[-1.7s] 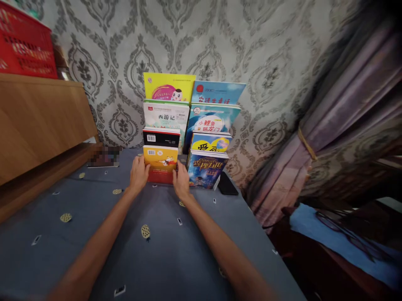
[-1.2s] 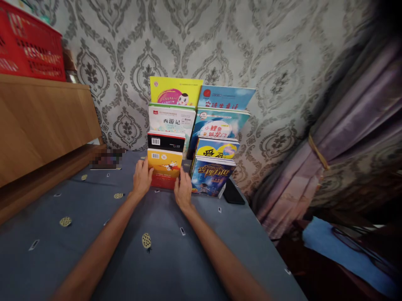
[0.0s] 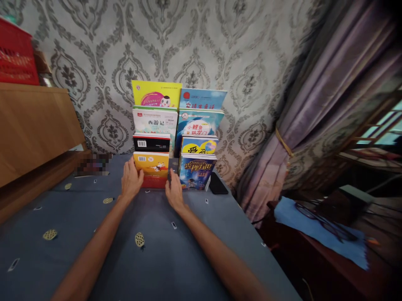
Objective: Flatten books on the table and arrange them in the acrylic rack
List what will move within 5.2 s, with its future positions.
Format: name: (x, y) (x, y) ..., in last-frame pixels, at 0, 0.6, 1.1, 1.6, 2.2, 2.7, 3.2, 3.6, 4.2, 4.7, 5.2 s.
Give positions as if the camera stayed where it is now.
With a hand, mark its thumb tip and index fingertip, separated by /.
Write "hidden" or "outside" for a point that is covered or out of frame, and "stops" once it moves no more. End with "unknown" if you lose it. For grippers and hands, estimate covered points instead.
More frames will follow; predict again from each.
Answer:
black and orange book with a lion cover: (93, 168) (93, 168) (93, 168) (93, 168) (93, 168) (93, 168) (93, 168) (93, 167) (93, 172) (95, 173) (110, 202)
left hand: (141, 170)/(134, 156) (147, 169)/(139, 153) (180, 181)/(176, 164) (181, 183)/(180, 167) (182, 184)/(179, 166) (182, 184)/(180, 166) (155, 213)/(162, 205) (101, 172)/(96, 167) (102, 176)/(97, 175) (103, 175)/(92, 171) (86, 195)/(85, 197)
right hand: (169, 181)/(169, 167) (210, 188)/(211, 176) (206, 184)/(211, 173) (206, 184)/(209, 173) (206, 182)/(210, 170) (207, 180)/(208, 169) (207, 190)/(208, 185) (170, 210)/(166, 211) (170, 213)/(165, 215) stops

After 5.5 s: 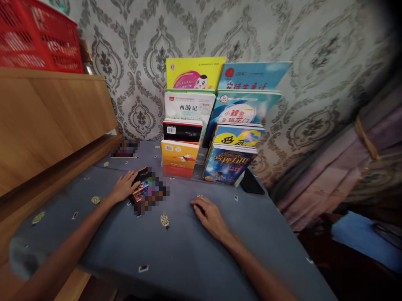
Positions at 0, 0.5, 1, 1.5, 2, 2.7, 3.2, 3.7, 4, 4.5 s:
black and orange book with a lion cover: (147, 191) (172, 222) (182, 221) (182, 218) (183, 217) (187, 220) (187, 220) (184, 220) (184, 224) (183, 272)
left hand: (138, 181)/(138, 173) (169, 204)/(174, 192) (170, 194)/(172, 194) (169, 194)/(171, 194) (169, 195)/(176, 192) (188, 227)/(201, 229) (192, 255)/(207, 257) (164, 254)/(181, 251) (157, 257)/(171, 242) outside
right hand: (195, 205)/(189, 206) (193, 207)/(186, 206) (175, 202)/(170, 193) (179, 202)/(177, 191) (197, 202)/(192, 195) (198, 201)/(192, 191) (197, 203)/(192, 193) (196, 205)/(190, 197) (195, 233)/(185, 222) outside

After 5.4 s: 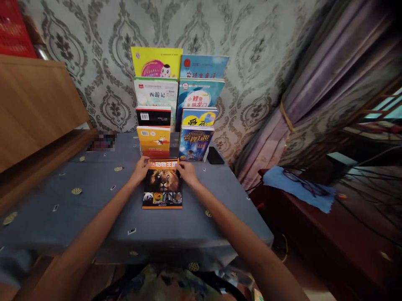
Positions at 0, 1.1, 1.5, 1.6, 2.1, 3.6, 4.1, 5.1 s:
black and orange book with a lion cover: (163, 182) (162, 188) (161, 188) (161, 188) (162, 187) (161, 187) (152, 188) (148, 185)
left hand: (151, 163)/(151, 160) (150, 171)/(151, 169) (150, 171)/(152, 169) (151, 171)/(153, 169) (173, 189)/(180, 186) (151, 173)/(155, 172) (161, 173)/(159, 173) (169, 179)/(163, 183)
right hand: (176, 164)/(176, 170) (174, 175)/(167, 169) (178, 172)/(171, 168) (178, 172)/(171, 168) (177, 172)/(171, 167) (152, 214)/(143, 212) (153, 212)/(145, 209) (184, 165)/(179, 163)

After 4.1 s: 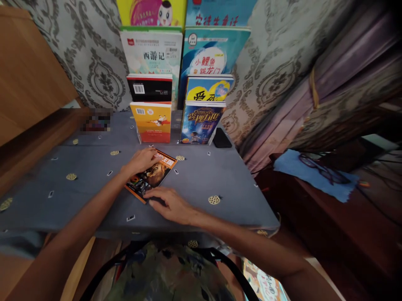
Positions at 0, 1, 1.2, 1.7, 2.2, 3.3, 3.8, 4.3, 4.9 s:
black and orange book with a lion cover: (151, 175) (147, 171) (147, 171) (151, 173) (155, 166) stops
left hand: (161, 157)/(159, 157) (170, 165)/(163, 169) (171, 167)/(165, 168) (147, 168)/(147, 162) (160, 177)/(159, 170) (164, 182)/(165, 180) (166, 185)/(166, 180) (165, 187)/(171, 180) (168, 163)/(172, 160)
right hand: (152, 202)/(144, 198) (187, 149)/(181, 147) (184, 151)/(178, 149) (175, 161)/(172, 160) (169, 152)/(166, 147) (175, 172)/(168, 170) (174, 180)/(166, 179) (176, 194)/(170, 193) (176, 195)/(171, 194)

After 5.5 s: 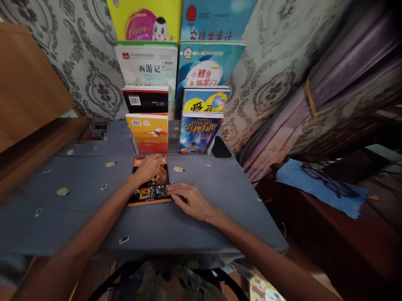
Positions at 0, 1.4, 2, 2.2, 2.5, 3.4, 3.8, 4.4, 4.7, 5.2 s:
left hand: (161, 161)/(164, 161) (136, 164)/(141, 162) (136, 164)/(140, 162) (135, 166)/(140, 162) (130, 180)/(136, 175) (146, 214)/(156, 206) (160, 212)/(168, 205) (163, 212)/(170, 205) (160, 205)/(168, 202) (138, 177)/(138, 167)
right hand: (171, 194)/(164, 194) (163, 169)/(157, 164) (170, 212)/(161, 205) (170, 213)/(161, 206) (170, 214)/(160, 205) (170, 213)/(160, 206) (171, 210)/(160, 202) (170, 202)/(160, 197) (162, 187)/(157, 183) (161, 180)/(157, 172)

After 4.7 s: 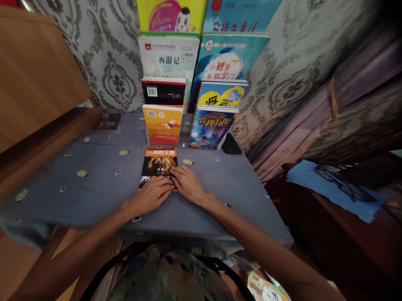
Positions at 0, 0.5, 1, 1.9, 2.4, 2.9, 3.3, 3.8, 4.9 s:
black and orange book with a lion cover: (159, 168) (160, 170) (161, 176) (161, 123) (164, 118) (162, 120) (167, 121) (164, 127) (165, 128)
left hand: (171, 191)/(178, 190) (149, 165)/(150, 157) (149, 162)/(150, 160) (143, 120)/(144, 112) (148, 114)/(149, 106) (145, 115)/(147, 110) (149, 115)/(152, 111) (148, 123)/(148, 119) (148, 125)/(151, 126)
right hand: (173, 176)/(167, 172) (171, 170)/(168, 163) (176, 168)/(176, 158) (181, 129)/(178, 131) (183, 123)/(178, 119) (179, 125)/(174, 123) (183, 129)/(180, 130) (182, 134)/(177, 132) (178, 136)/(175, 125)

